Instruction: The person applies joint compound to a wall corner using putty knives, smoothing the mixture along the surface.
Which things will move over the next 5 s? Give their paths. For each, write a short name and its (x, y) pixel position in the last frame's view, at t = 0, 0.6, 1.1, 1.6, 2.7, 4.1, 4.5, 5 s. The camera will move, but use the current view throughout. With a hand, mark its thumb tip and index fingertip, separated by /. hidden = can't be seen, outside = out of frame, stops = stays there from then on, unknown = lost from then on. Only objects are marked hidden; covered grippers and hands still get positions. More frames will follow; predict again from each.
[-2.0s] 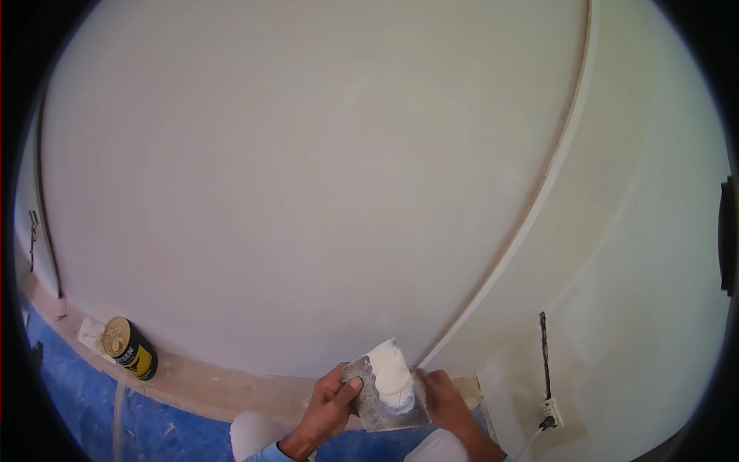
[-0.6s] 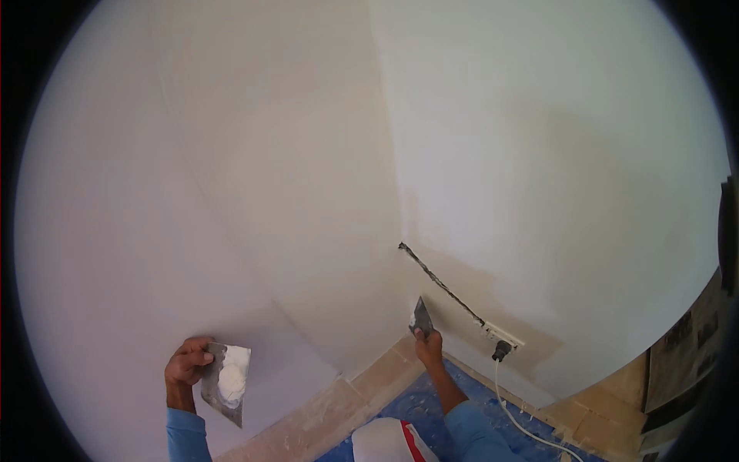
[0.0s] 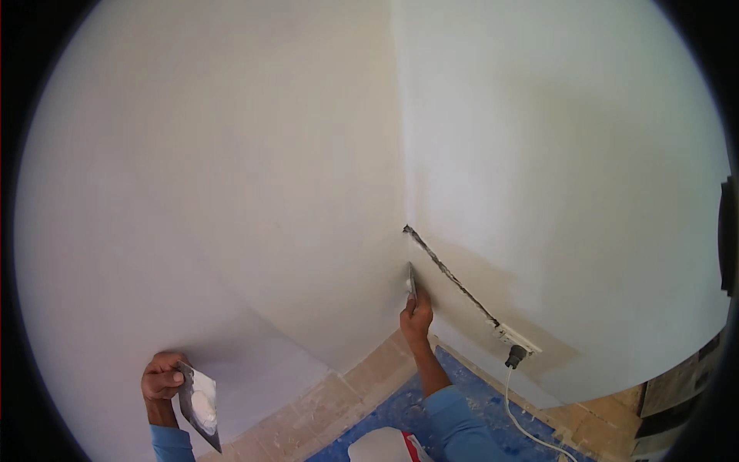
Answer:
metal putty blade with a mound of compound: (200, 403) (202, 406) (204, 406) (203, 408) (216, 410) (209, 416) (214, 416) (268, 415)
metal putty blade with compound along its edge: (411, 284) (417, 292) (392, 307) (414, 299) (422, 326) (418, 322) (409, 335) (431, 376)
left hand: (176, 375)/(182, 378) (179, 377)/(187, 380) (181, 381)/(187, 380) (179, 379)/(186, 381) (192, 387)/(198, 384) (187, 390)/(193, 390) (193, 391)/(197, 391) (241, 411)/(248, 396)
right hand: (411, 300)/(413, 287) (417, 305)/(418, 296) (401, 315)/(402, 305) (412, 308)/(417, 297) (420, 340)/(421, 331) (415, 329)/(419, 320) (402, 342)/(405, 335) (432, 382)/(430, 377)

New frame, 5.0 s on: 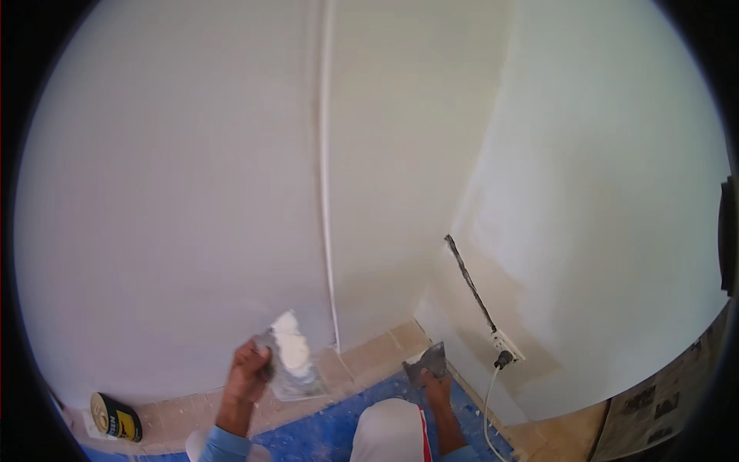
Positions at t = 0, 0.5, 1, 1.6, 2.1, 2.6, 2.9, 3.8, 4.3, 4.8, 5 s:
metal putty blade with a mound of compound: (290, 358) (315, 366) (315, 353) (295, 350) (273, 337) (236, 330) (224, 331) (242, 328) (253, 330) (260, 326) (263, 324)
metal putty blade with compound along its edge: (425, 365) (400, 366) (357, 365) (342, 346) (401, 346) (402, 351) (403, 344) (406, 335) (413, 320) (425, 295) (429, 285)
left hand: (265, 348)/(274, 337) (282, 361)/(293, 350) (283, 354)/(295, 346) (277, 352)/(277, 351) (241, 333)/(251, 329) (226, 295)/(228, 302) (215, 296)/(217, 301) (231, 296)/(235, 304) (240, 300)/(244, 304) (248, 298)/(256, 300) (250, 297)/(258, 299)
right hand: (424, 371)/(424, 366) (347, 378)/(330, 344) (348, 366)/(332, 337) (354, 376)/(329, 354) (402, 358)/(395, 345) (409, 350)/(406, 346) (407, 340)/(407, 341) (406, 331)/(407, 326) (413, 319)/(417, 314) (427, 294)/(430, 289) (430, 280)/(434, 277)

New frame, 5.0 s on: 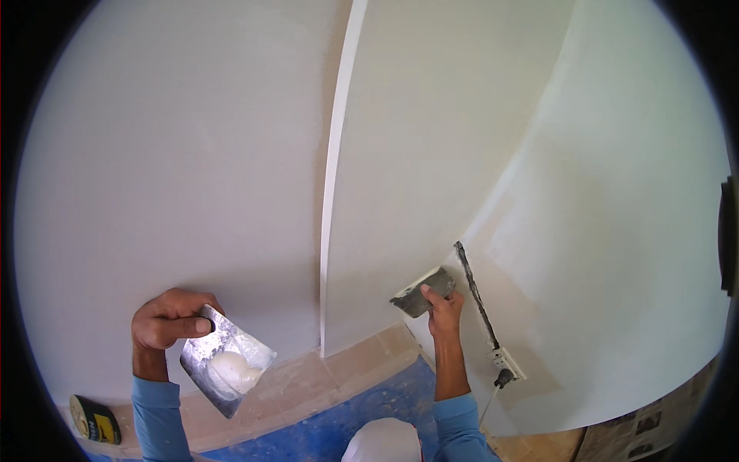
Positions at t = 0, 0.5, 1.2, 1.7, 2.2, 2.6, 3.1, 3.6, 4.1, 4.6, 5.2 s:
metal putty blade with a mound of compound: (226, 362) (225, 363) (228, 364) (234, 365) (300, 392) (287, 386) (292, 395) (289, 390) (294, 390) (302, 403) (300, 373)
metal putty blade with compound along its edge: (423, 292) (435, 268) (476, 209) (481, 187) (452, 296) (471, 231) (461, 276) (481, 238) (458, 272) (408, 318) (337, 373)
left hand: (206, 329)/(218, 328) (207, 330)/(220, 332) (210, 335)/(222, 335) (220, 334)/(228, 334) (269, 384)/(279, 375) (259, 379)/(266, 372) (260, 385)/(268, 381) (262, 376)/(272, 373) (268, 389)/(281, 373) (267, 393)/(278, 376) (280, 403)/(286, 383)
right hand: (425, 287)/(429, 283) (443, 258)/(446, 253) (500, 183)/(489, 183) (489, 193)/(488, 182) (450, 298)/(447, 309) (467, 243)/(465, 247) (460, 275)/(460, 268) (483, 239)/(478, 254) (458, 281)/(459, 274) (352, 403)/(327, 382) (348, 377)/(342, 353)

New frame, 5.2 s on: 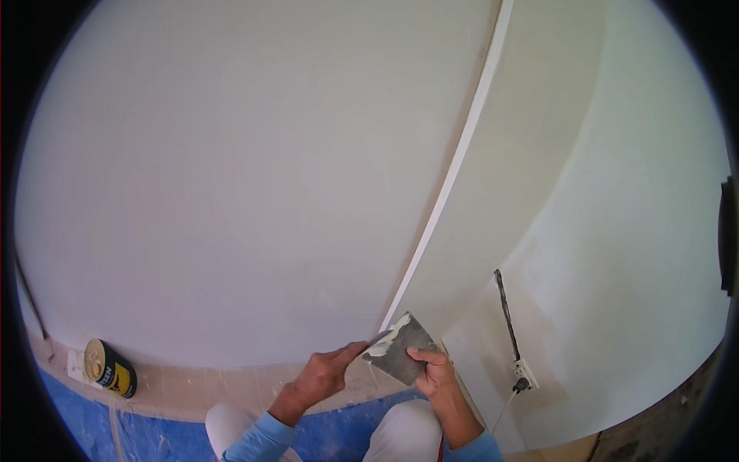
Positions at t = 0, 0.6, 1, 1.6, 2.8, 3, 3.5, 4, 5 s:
metal putty blade with a mound of compound: (375, 340) (308, 342) (275, 315) (275, 317) (277, 319) (281, 319) (297, 313) (328, 360) (332, 367)
metal putty blade with compound along its edge: (401, 348) (426, 373) (413, 365) (412, 358) (419, 354) (422, 352) (447, 327) (478, 282) (518, 196)
left hand: (347, 366)/(362, 346) (282, 323)/(287, 324) (254, 287)/(263, 277) (252, 294)/(254, 292) (254, 297)/(254, 294) (254, 297)/(257, 294) (272, 296)/(276, 300) (319, 334)/(322, 341) (321, 347)/(322, 354)
right hand: (411, 350)/(408, 333) (430, 372)/(425, 367) (418, 362)/(417, 359) (415, 357)/(416, 356) (420, 350)/(422, 348) (423, 348)/(426, 345) (448, 324)/(452, 318) (485, 271)/(487, 267) (524, 171)/(516, 185)

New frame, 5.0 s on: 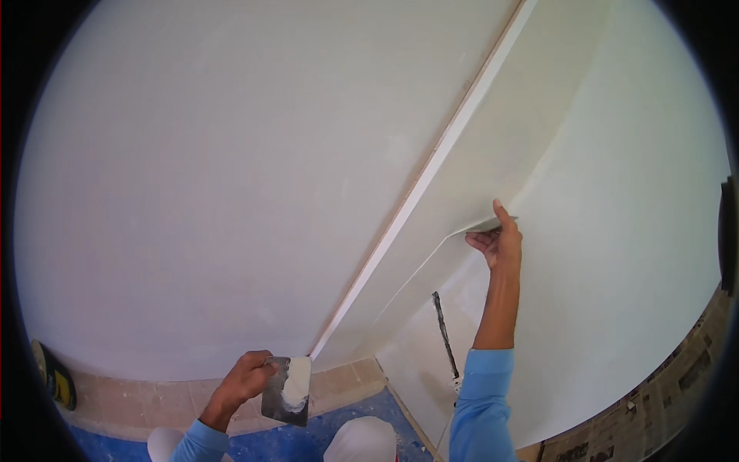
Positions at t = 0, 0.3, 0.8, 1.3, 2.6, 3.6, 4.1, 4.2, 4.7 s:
metal putty blade with a mound of compound: (288, 388) (293, 391) (307, 379) (295, 363) (219, 315) (215, 326) (230, 327) stops
metal putty blade with compound along its edge: (485, 225) (487, 204) (349, 370) (367, 369) (344, 400) (336, 384) (364, 366) (374, 359) (420, 315)
left hand: (275, 366)/(275, 373) (274, 372)/(278, 378) (277, 379)/(291, 368) (267, 362)/(277, 351) (196, 313)/(192, 308) (192, 322)/(188, 314) (214, 321)/(212, 320) (216, 321)/(214, 321) (217, 321)/(218, 319)
right hand: (496, 203)/(482, 215) (495, 187)/(488, 192) (359, 380)/(348, 353) (364, 382)/(364, 363) (349, 400)/(344, 394) (336, 380)/(337, 378) (364, 365)/(366, 357) (373, 359)/(377, 350) (425, 313)/(426, 305)

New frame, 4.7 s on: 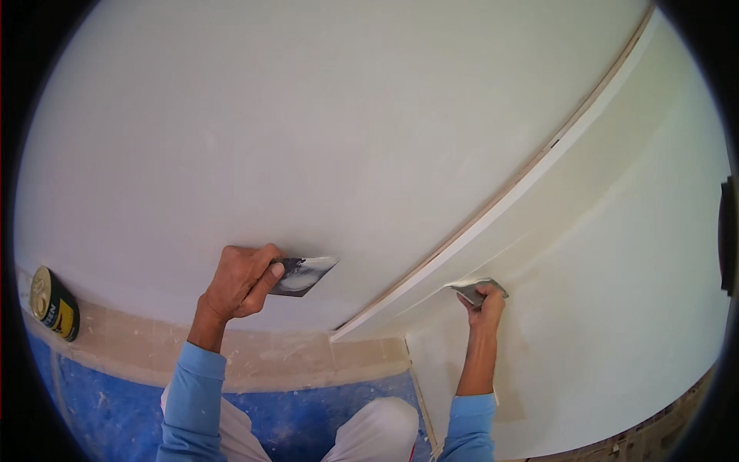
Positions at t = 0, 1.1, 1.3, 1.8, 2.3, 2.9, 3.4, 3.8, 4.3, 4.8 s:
metal putty blade with a mound of compound: (300, 276) (342, 329) (363, 331) (369, 331) (377, 325) (284, 254) (275, 268) (269, 272) (273, 271) (284, 270)
metal putty blade with compound along its edge: (477, 290) (562, 216) (520, 262) (458, 304) (401, 336) (376, 360) (359, 352) stops
left hand: (281, 266)/(283, 263) (323, 309)/(325, 315) (333, 309)/(343, 310) (342, 312)/(354, 305) (342, 343)/(368, 322) (264, 247)/(263, 243) (257, 254)/(244, 250) (248, 259)/(236, 252) (252, 260)/(238, 254) (265, 265)/(258, 258)
right hand: (484, 289)/(484, 282) (568, 206)/(565, 212) (526, 267)/(525, 254) (407, 357)/(392, 326) (414, 341)/(413, 324) (381, 361)/(376, 353) (361, 350)/(359, 348) (362, 346)/(362, 343) (355, 348)/(357, 346) (359, 344)/(363, 339)

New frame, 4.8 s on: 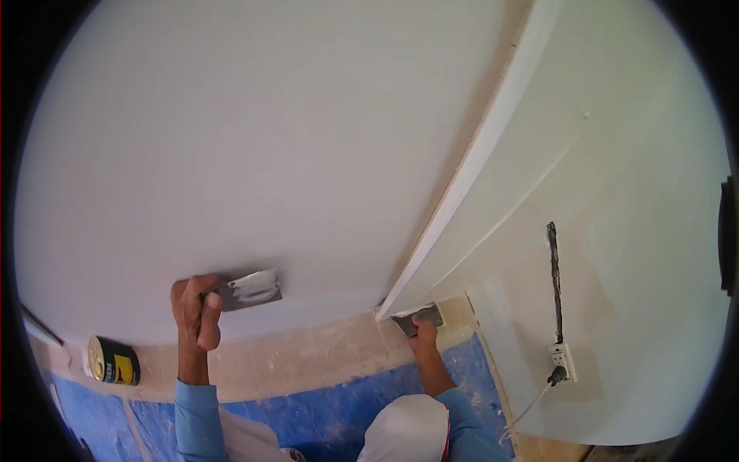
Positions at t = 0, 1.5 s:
metal putty blade with a mound of compound: (247, 290) (264, 313)
metal putty blade with compound along its edge: (417, 319) (588, 165)
left hand: (215, 296)/(217, 285) (244, 303)/(244, 300)
right hand: (413, 316)/(418, 308) (600, 150)/(588, 146)

